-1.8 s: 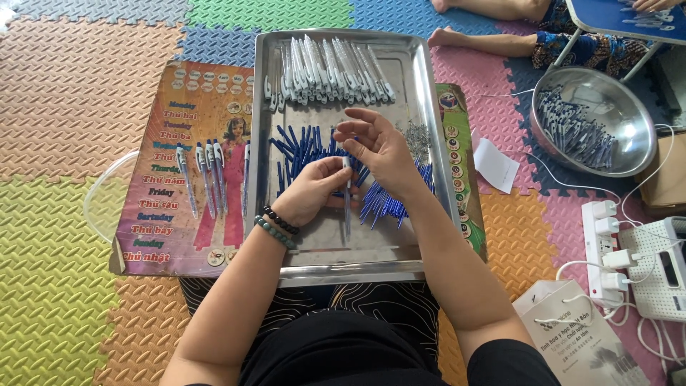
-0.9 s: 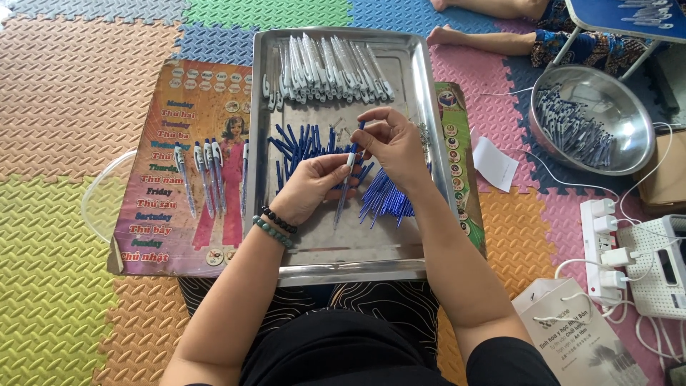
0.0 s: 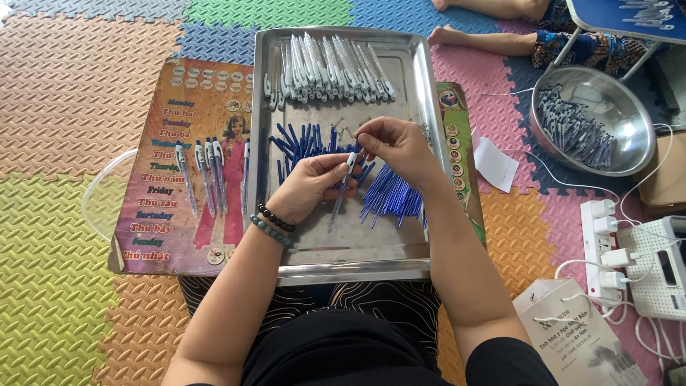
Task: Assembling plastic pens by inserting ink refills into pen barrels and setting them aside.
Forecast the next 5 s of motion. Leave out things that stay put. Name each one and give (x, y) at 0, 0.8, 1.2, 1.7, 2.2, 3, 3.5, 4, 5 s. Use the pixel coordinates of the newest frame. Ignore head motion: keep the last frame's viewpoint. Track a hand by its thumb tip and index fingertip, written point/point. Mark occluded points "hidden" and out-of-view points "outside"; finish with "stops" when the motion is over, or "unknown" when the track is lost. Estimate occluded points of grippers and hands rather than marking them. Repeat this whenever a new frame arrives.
clear pen barrel with white clip: (344, 188) (339, 193) (317, 171) (219, 180) hidden hidden (243, 178) stops
clear pen barrel with white clip: hidden hidden hidden hidden hidden (299, 79) (345, 168) (345, 179) (339, 180)
small metal spring: hidden hidden hidden hidden hidden (396, 135) (367, 122) (357, 141) hidden
left hand: (345, 167)/(353, 158) (342, 165)/(353, 159) (319, 144)/(312, 120) (221, 153)/(208, 142) (290, 112)/(289, 88) (303, 95)/(309, 83) (349, 145)/(353, 135) (350, 159)/(354, 147) (343, 158)/(345, 140)
right hand: (362, 137)/(360, 135) (357, 147)/(358, 149) (397, 136)/(397, 134) (398, 149)/(397, 146) (401, 140)/(395, 136) (401, 137)/(393, 133) (376, 115)/(381, 110) (358, 137)/(366, 130) (362, 164)/(359, 161)

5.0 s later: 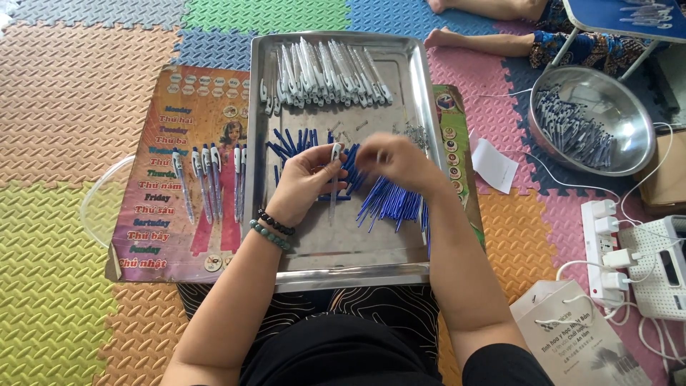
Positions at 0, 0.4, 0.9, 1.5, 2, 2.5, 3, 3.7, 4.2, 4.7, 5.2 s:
clear pen barrel with white clip: (334, 184) (344, 187) (346, 190) (343, 187) (348, 189) (347, 189) (347, 190) (351, 195) (347, 196) (346, 193) (209, 166)
thin blue ink refill: hidden (377, 125) (355, 160) (341, 189) hidden hidden hidden hidden hidden hidden hidden
dark blue pen plunger: hidden hidden hidden hidden (364, 135) (361, 137) (361, 147) (362, 153) (362, 149) (363, 144) (203, 128)
left hand: (338, 162)/(340, 144) (349, 173)/(351, 154) (352, 176)/(356, 157) (344, 171)/(348, 149) (350, 182)/(352, 158) (351, 183)/(351, 158) (351, 183)/(352, 159) (354, 182)/(359, 162) (346, 170)/(358, 158) (346, 183)/(355, 159) (215, 163)/(195, 132)
right hand: (357, 168)/(353, 166) (393, 108)/(393, 106) (364, 139)/(365, 126) (377, 164)/(375, 163) (367, 127)/(371, 124) (360, 138)/(366, 111) (365, 134)/(364, 135) (360, 152)/(360, 152) (361, 145)/(363, 149) (366, 138)/(362, 139) (553, 241)/(516, 257)

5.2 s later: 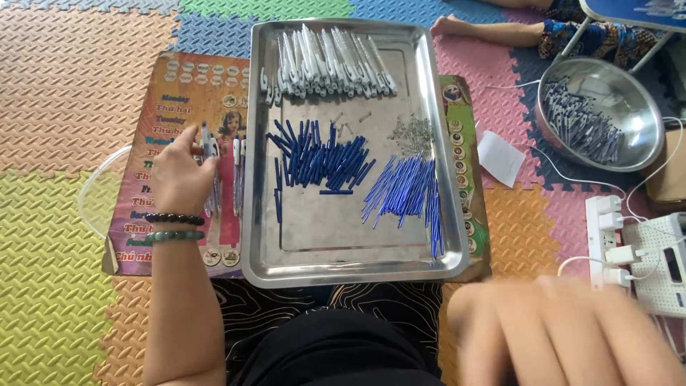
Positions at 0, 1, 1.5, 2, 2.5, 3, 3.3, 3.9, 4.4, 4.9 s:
clear pen barrel with white clip: (211, 164) (234, 180) stops
clear pen barrel with white clip: hidden hidden hidden (331, 160) (339, 182) (332, 181) (332, 181) (342, 198) (342, 198) (326, 179)
thin blue ink refill: hidden hidden hidden hidden hidden hidden hidden (382, 129) (359, 152) (326, 183)
small metal spring: hidden hidden hidden (360, 112) (348, 141) hidden hidden hidden hidden hidden
left hand: (215, 160)/(195, 128) (287, 124)/(283, 113) (283, 95)/(291, 87) (325, 131)/(323, 106) (343, 168)/(346, 149) (334, 161)/(338, 142) (332, 159)/(335, 140) (353, 182)/(355, 161) (351, 183)/(353, 161) (322, 154)/(324, 134)
right hand: (562, 247)/(523, 262) (386, 112)/(386, 110) (368, 124)/(366, 130) (364, 116)/(363, 102) (351, 139)/(356, 133) (365, 183)/(363, 181) (377, 199)/(373, 196) (391, 117)/(410, 92) (367, 133)/(371, 119) (325, 204)/(331, 193)

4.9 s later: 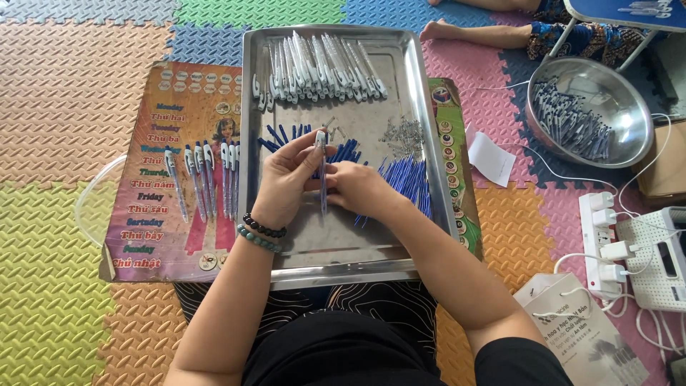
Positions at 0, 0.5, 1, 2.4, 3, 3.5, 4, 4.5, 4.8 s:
clear pen barrel with white clip: (323, 176) (332, 184) (334, 185) (340, 192) (342, 193) (344, 193) (343, 195) (340, 194) (334, 190)
dark blue pen plunger: hidden (356, 139) (352, 141) (357, 149) (354, 152) (356, 152) (353, 154) (354, 149) (351, 144)
left hand: (318, 151)/(319, 131) (335, 169)/(338, 143) (341, 176)/(342, 148) (345, 186)/(346, 160) (346, 185)/(346, 161) (344, 181)/(349, 162) (341, 178)/(348, 161) (343, 171)/(352, 157) (340, 171)/(344, 154)
right hand: (323, 201)/(328, 190) (360, 133)/(360, 116) (361, 139)/(357, 132) (362, 138)/(359, 139) (352, 147)/(357, 152) (351, 146)/(358, 151) (349, 150)/(354, 154) (356, 145)/(355, 145) (361, 138)/(357, 134)

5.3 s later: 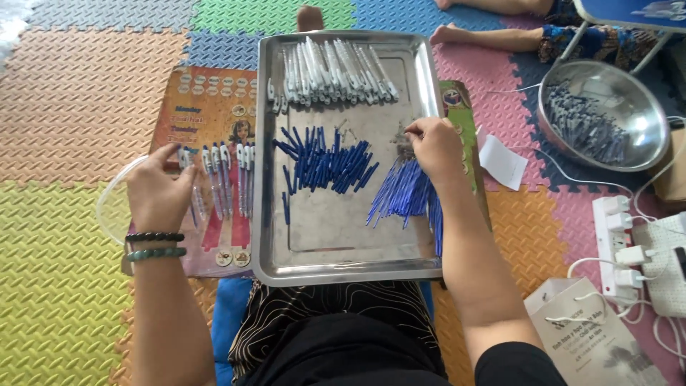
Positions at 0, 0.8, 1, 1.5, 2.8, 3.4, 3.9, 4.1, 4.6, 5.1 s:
clear pen barrel with white clip: (192, 188) hidden hidden hidden (219, 192) stops
thin blue ink refill: hidden hidden hidden hidden hidden hidden (407, 120) (404, 123) (383, 138) (357, 176)
small metal spring: hidden hidden hidden (396, 135) (366, 149) hidden hidden hidden hidden hidden
left hand: (193, 170)/(178, 145) (257, 139)/(249, 121) (295, 110)/(293, 79) (288, 80)/(285, 77) (364, 170)/(364, 154) (352, 159)/(352, 143) (365, 177)/(367, 152) (367, 183)/(369, 157) (367, 186)/(370, 159) (359, 173)/(361, 150)
right hand: (408, 136)/(407, 132) (400, 144)/(403, 141) (400, 140)/(400, 136) (396, 122)/(399, 128) (369, 151)/(372, 147) (392, 197)/(389, 195) (407, 112)/(427, 81) (410, 111)/(428, 85) (389, 125)/(395, 101) (378, 139)/(373, 141)

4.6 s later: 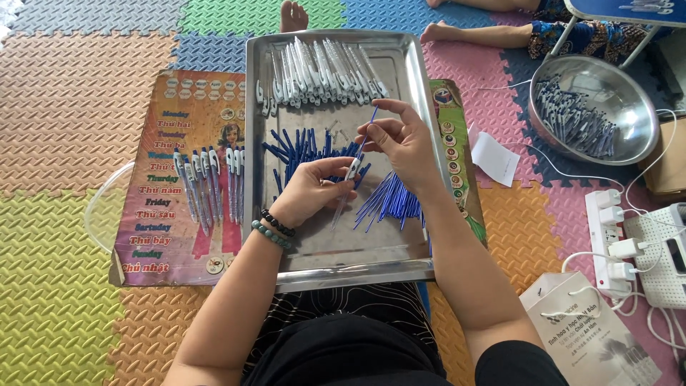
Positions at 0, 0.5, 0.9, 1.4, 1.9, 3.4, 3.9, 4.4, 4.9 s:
clear pen barrel with white clip: (345, 193) (339, 180) (331, 174) (340, 185) (337, 186) (332, 168) (334, 171) (337, 170) (324, 156)
thin blue ink refill: (364, 139) (340, 178) (332, 179) hidden hidden hidden hidden hidden hidden
dark blue pen plunger: hidden hidden hidden (368, 135) (363, 142) (357, 143) (359, 146) (362, 145) hidden
left hand: (351, 188)/(354, 161) (342, 176)/(344, 151) (332, 162)/(331, 140) (346, 177)/(345, 155) (346, 182)/(348, 159) (336, 172)/(340, 147) (338, 175)/(344, 150) (340, 175)/(345, 150) (328, 165)/(331, 142)
right hand: (370, 126)/(376, 102) (359, 140)/(355, 143) (360, 189)/(361, 185) (372, 124)/(381, 119) (365, 130)/(373, 124) (358, 139)/(359, 148) (359, 136)/(363, 154) (362, 130)/(369, 156) (362, 131)/(364, 141)

